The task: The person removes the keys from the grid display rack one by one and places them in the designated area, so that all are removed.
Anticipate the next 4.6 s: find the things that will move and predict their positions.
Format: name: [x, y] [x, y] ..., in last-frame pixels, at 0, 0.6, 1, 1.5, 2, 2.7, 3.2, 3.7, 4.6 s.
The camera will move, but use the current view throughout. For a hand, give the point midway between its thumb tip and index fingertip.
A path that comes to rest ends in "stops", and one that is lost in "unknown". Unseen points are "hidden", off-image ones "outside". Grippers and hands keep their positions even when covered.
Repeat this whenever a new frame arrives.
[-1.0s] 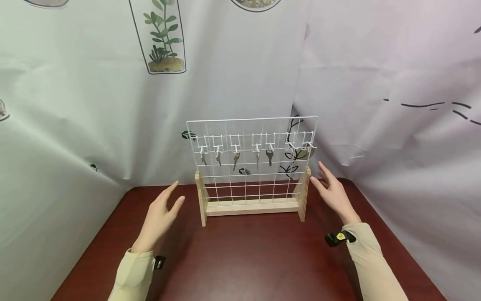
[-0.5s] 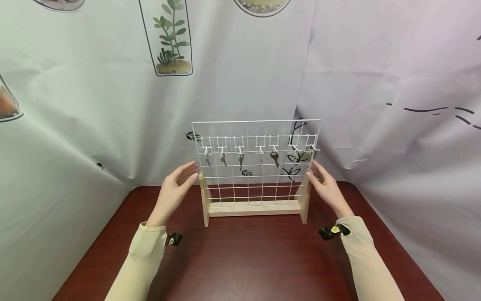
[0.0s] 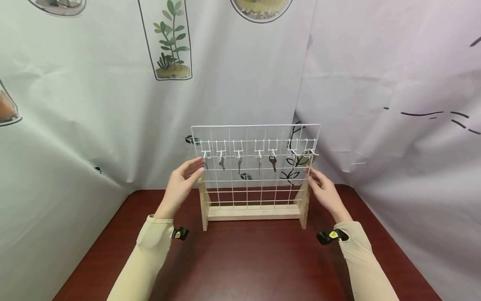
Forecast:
silver key with ring: [206, 163] [208, 162] [207, 166] [212, 172] [236, 197] [261, 222] [276, 239] [283, 249] [287, 251]
left hand: [198, 164] [201, 159] [202, 159] [208, 165] [233, 188] [259, 216] [274, 234] [282, 245] [279, 248]

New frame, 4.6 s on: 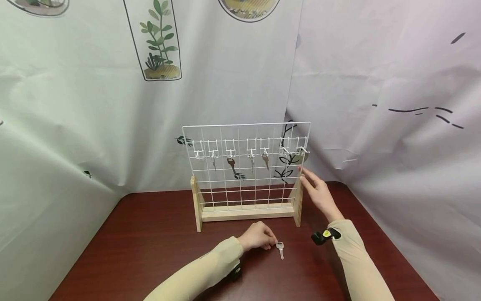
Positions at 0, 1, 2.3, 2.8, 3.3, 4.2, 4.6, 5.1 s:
left hand: [273, 246] [270, 246] [224, 198] [215, 182] [208, 169] [211, 163] [214, 162] [215, 162]

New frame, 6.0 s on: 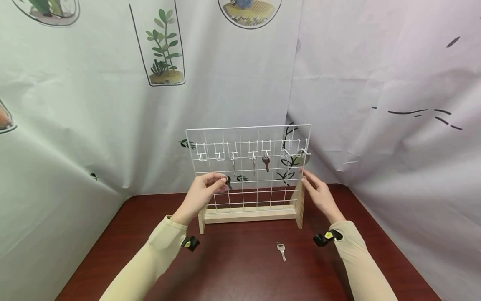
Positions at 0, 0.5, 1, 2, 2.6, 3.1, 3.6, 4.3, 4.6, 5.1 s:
silver key with ring: [228, 181] [238, 199] [252, 216] [267, 241] [270, 245] [271, 247] [272, 250] stops
left hand: [223, 181] [235, 200] [249, 218] [264, 242] [266, 248] stops

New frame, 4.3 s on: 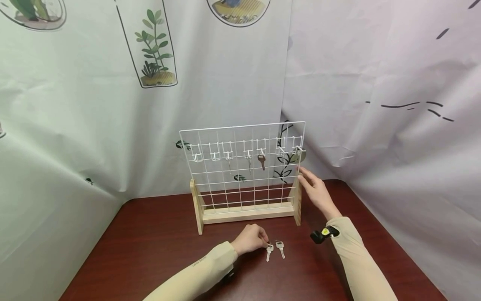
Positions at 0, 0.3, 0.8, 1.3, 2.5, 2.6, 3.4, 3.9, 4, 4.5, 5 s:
left hand: [265, 248] [265, 250] [263, 248] [265, 250] [266, 250] [262, 247] [233, 200] [227, 178] [227, 175] [227, 167] [227, 165]

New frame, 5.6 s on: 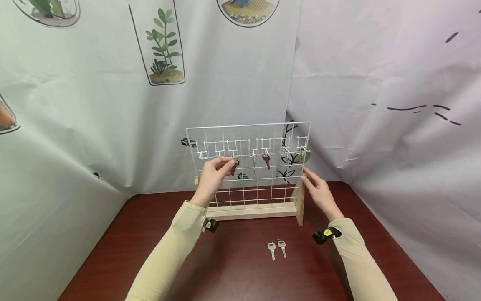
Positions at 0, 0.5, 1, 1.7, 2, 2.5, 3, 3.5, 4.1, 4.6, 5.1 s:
silver key with ring: [235, 166] [235, 165] [236, 172] [243, 200] [245, 211] [251, 228] [259, 241] [262, 247] stops
left hand: [231, 161] [231, 160] [231, 167] [238, 197] [241, 209] [248, 227] [255, 239] [257, 245] [259, 248] [259, 245] [258, 244]

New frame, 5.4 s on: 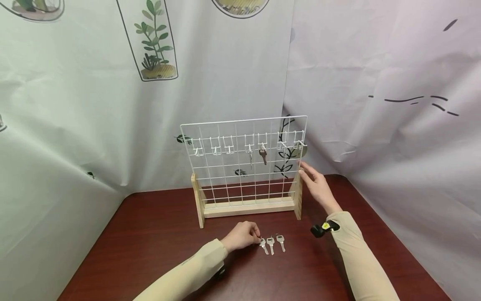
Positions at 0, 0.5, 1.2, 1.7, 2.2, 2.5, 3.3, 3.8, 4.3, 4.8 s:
left hand: [256, 242] [259, 248] [260, 249] [258, 246] [248, 212] [246, 193] [245, 168] [249, 161] stops

